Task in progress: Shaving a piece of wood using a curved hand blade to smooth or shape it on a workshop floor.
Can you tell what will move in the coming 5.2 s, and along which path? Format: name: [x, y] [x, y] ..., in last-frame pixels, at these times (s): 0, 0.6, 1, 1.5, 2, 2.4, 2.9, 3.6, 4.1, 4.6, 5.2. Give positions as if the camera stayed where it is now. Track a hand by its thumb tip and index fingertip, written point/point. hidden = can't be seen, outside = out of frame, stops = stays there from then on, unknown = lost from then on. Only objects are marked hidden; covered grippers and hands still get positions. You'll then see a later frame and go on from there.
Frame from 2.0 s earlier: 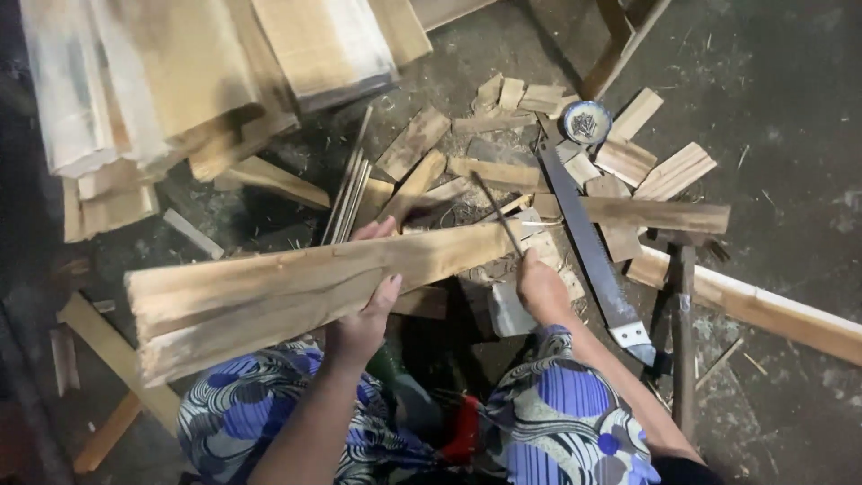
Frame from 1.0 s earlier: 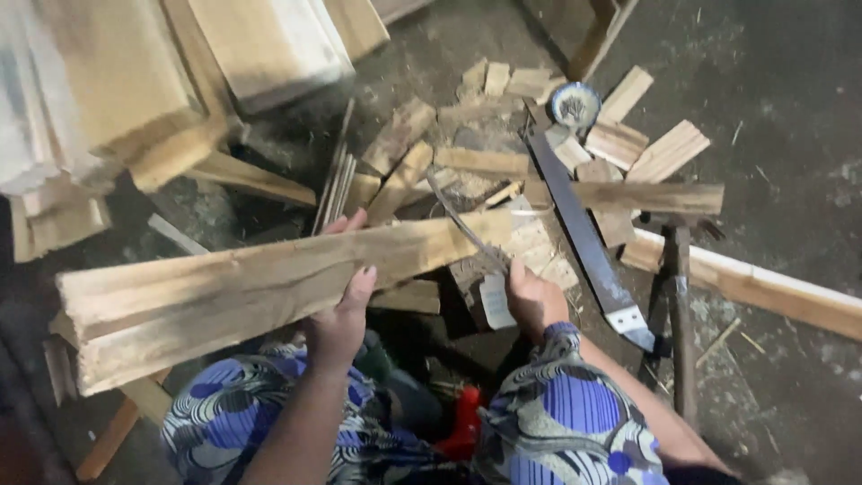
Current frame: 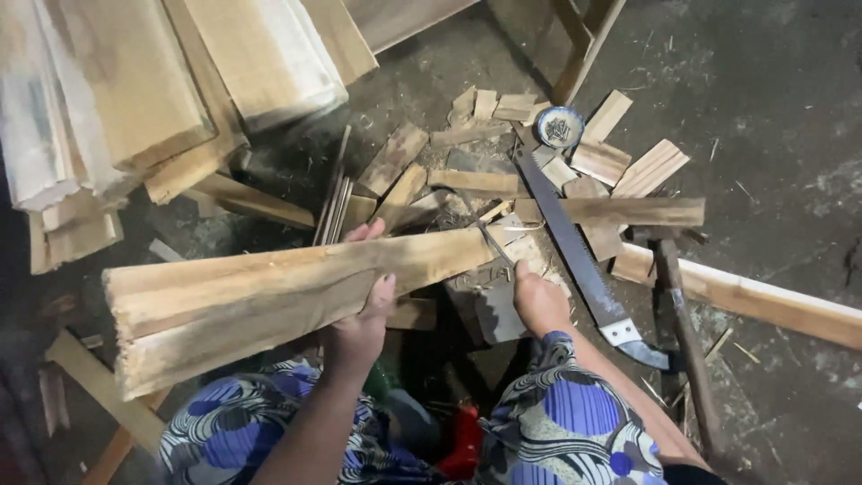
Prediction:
long pale wooden plank: [310, 290] [308, 295] [301, 282] [305, 297] [303, 304] [316, 333] [323, 331] [305, 328] [299, 331] [294, 332] [292, 335]
left hand: [389, 271]/[357, 225] [389, 271]/[364, 226] [379, 271]/[355, 226] [384, 276]/[355, 234] [389, 281]/[361, 235] [388, 306]/[355, 265] [386, 311]/[360, 266] [364, 308]/[337, 266] stops
right hand: [525, 286]/[524, 284] [529, 284]/[531, 287] [525, 284]/[524, 278] [524, 286]/[524, 280] [532, 280]/[533, 286] [522, 281]/[520, 266] [528, 262]/[524, 272] [532, 263]/[528, 275] [525, 275]/[525, 271] [512, 273]/[515, 265] [524, 277]/[524, 274]

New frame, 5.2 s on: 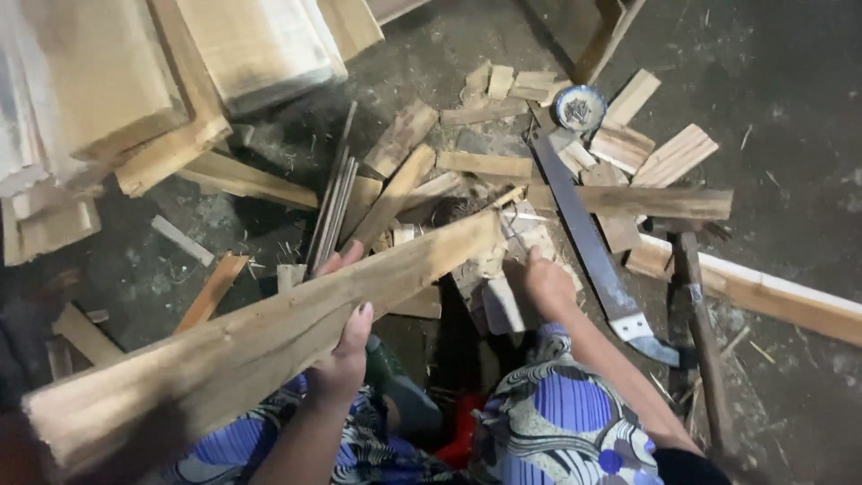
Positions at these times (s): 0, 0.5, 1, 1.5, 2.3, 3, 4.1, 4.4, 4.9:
long pale wooden plank: [285, 331] [296, 333] [286, 327] [292, 331] [298, 326] [250, 320] [208, 435] [221, 407] [236, 398]
curved sickle blade with wooden handle: [524, 251] [513, 253] [519, 255] [507, 263] [509, 273] [726, 254] [398, 363] [402, 368] [410, 355]
left hand: [364, 302]/[332, 255] [379, 302]/[340, 256] [376, 294]/[339, 246] [384, 295]/[348, 247] [382, 296]/[350, 248] [144, 330]/[40, 271] [91, 446]/[19, 386] [115, 412]/[25, 378] [138, 423]/[68, 358]
right hand: [532, 272]/[532, 268] [514, 270]/[522, 271] [520, 267]/[531, 268] [509, 280]/[517, 274] [504, 292]/[516, 279] [701, 265]/[708, 193] [402, 393]/[394, 383] [406, 401]/[402, 388] [405, 380]/[409, 374]

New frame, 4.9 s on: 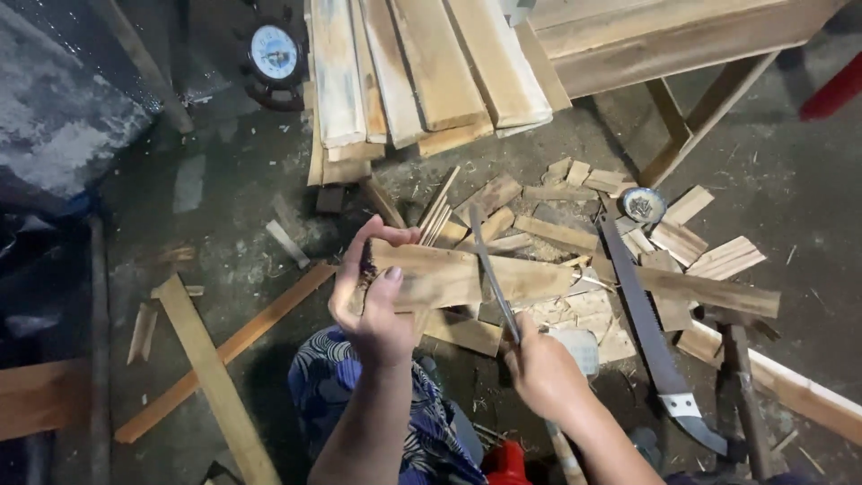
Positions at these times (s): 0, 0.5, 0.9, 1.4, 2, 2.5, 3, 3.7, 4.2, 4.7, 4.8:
long pale wooden plank: [458, 278] [458, 283] [466, 275] [467, 278] [471, 284] [471, 286] [470, 281] [479, 293] [476, 294] [482, 267] [482, 265]
curved sickle blade with wooden handle: [513, 331] [520, 333] [514, 355] [539, 338] [527, 338] [529, 337] [531, 354] [541, 334] [541, 331] [560, 342] [560, 341]
left hand: [396, 279]/[380, 225] [396, 284]/[380, 231] [417, 280]/[406, 229] [425, 306]/[425, 253] [430, 310]/[428, 252] [424, 305]/[422, 255] [426, 309]/[427, 258] [439, 320]/[445, 275] [438, 327]/[447, 282] [426, 291]/[444, 250] [431, 291]/[448, 251]
right hand: [506, 351]/[510, 347] [508, 350]/[518, 350] [513, 384]/[516, 363] [529, 354]/[521, 347] [524, 358]/[529, 350] [519, 351]/[524, 343] [528, 378]/[533, 353] [539, 352]/[541, 343] [536, 350]/[535, 330] [540, 346]/[535, 283] [542, 343]/[537, 280]

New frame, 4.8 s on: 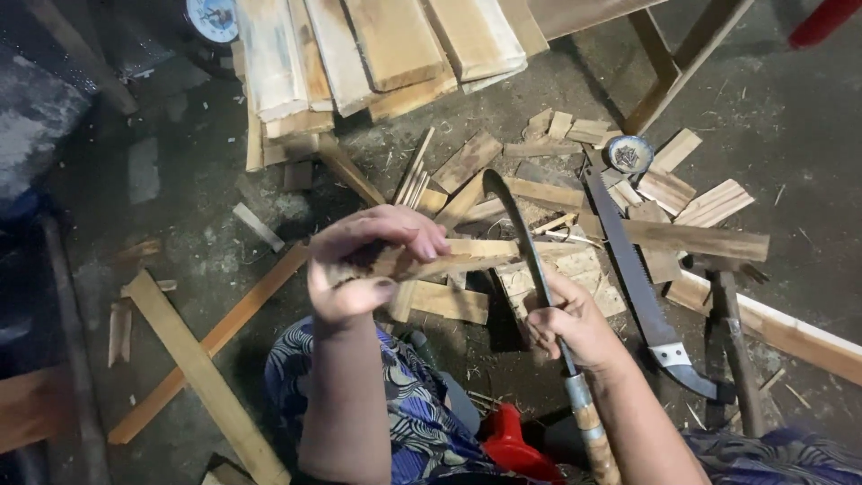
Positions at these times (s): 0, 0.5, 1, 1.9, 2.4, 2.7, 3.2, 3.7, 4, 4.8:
long pale wooden plank: [454, 252] [427, 259] [431, 262] [413, 268] [409, 266] [414, 267] [420, 274] [418, 277] stops
curved sickle blade with wooden handle: [550, 317] [567, 326] [526, 308] [566, 297] [527, 305] [545, 302] [524, 308] [538, 304] [518, 316] [536, 315]
left hand: [398, 287]/[412, 241] [374, 268]/[364, 207] [372, 284]/[364, 224] [299, 308]/[311, 248] [302, 304]/[297, 249] [312, 310]/[317, 265] [318, 314]/[317, 267] [319, 316]/[325, 271] [327, 324]/[331, 278] [334, 330]/[320, 306]
right hand: [531, 320]/[521, 253] [547, 300]/[553, 251] [523, 315]/[513, 285] [553, 249]/[547, 264] [505, 256]/[514, 282] [528, 254]/[523, 266] [502, 262]/[508, 284] [519, 257]/[513, 269] [494, 270]/[497, 284] [515, 269]/[522, 284]

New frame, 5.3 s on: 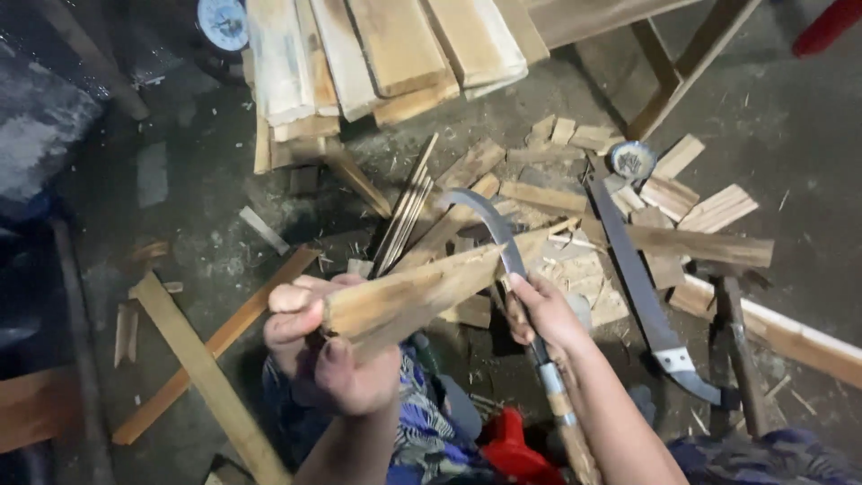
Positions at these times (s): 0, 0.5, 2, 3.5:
long pale wooden plank: [424, 291] [422, 298] [457, 289] [428, 297]
curved sickle blade with wooden handle: [529, 323] [520, 339] [528, 334] [556, 335]
left hand: [333, 342]/[321, 322] [344, 350]/[332, 325] [424, 337]/[408, 322] [308, 376]/[360, 280]
right hand: [508, 277]/[515, 295] [492, 290]/[503, 318] [507, 286]/[515, 310] [538, 289]/[533, 302]

